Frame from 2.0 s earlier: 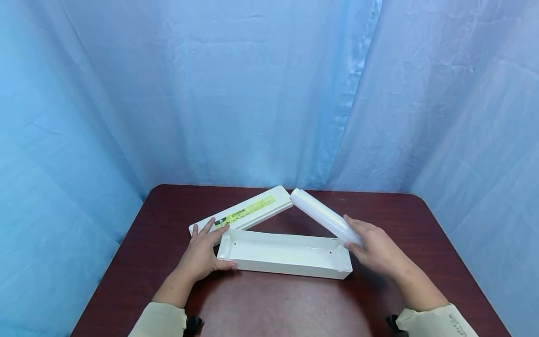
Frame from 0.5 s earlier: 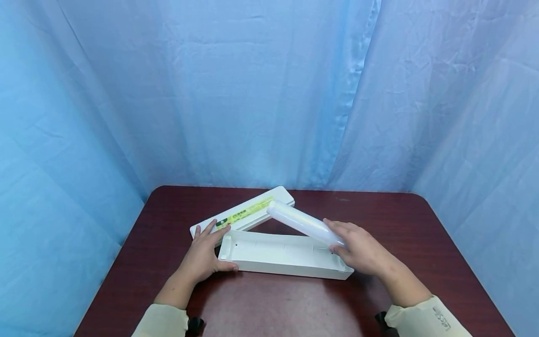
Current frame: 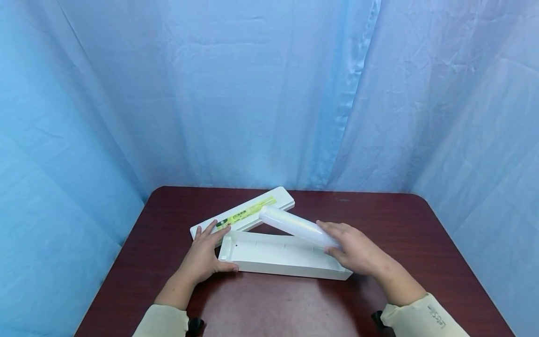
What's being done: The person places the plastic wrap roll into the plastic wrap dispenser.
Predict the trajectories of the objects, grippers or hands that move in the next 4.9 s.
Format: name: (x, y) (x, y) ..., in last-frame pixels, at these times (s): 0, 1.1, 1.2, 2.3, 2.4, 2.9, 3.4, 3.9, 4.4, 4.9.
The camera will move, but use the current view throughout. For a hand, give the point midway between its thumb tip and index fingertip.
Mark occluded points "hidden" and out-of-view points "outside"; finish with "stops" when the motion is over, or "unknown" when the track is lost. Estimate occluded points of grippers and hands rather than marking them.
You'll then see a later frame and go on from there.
white plastic wrap roll: (316, 235) (304, 237) (303, 237) (291, 243) (290, 243) (286, 247) (285, 248) stops

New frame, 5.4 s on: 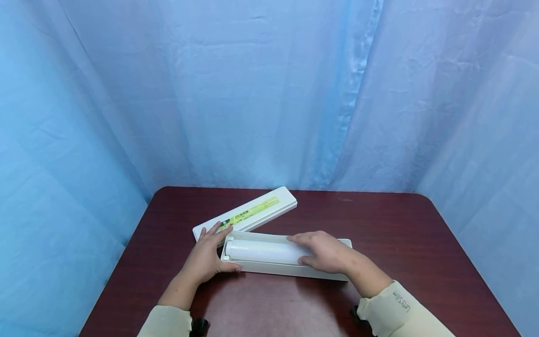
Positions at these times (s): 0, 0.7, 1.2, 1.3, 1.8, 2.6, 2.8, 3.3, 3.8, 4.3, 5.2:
right hand: (297, 247) (304, 246) (309, 246) (310, 246) (315, 245) (322, 250) (325, 251) (332, 253) (338, 254) (344, 256) (345, 256)

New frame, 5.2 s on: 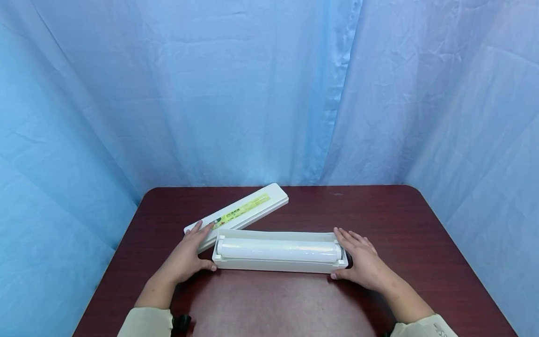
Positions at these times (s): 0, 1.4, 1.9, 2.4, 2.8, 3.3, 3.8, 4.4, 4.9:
white dispenser lid with green label: (238, 212) (239, 212) (239, 212) (239, 212) (238, 209) (236, 204) (237, 201) (239, 197) (243, 198)
left hand: (221, 242) (214, 232) (213, 231) (213, 230) (211, 230) (209, 226) (208, 223) stops

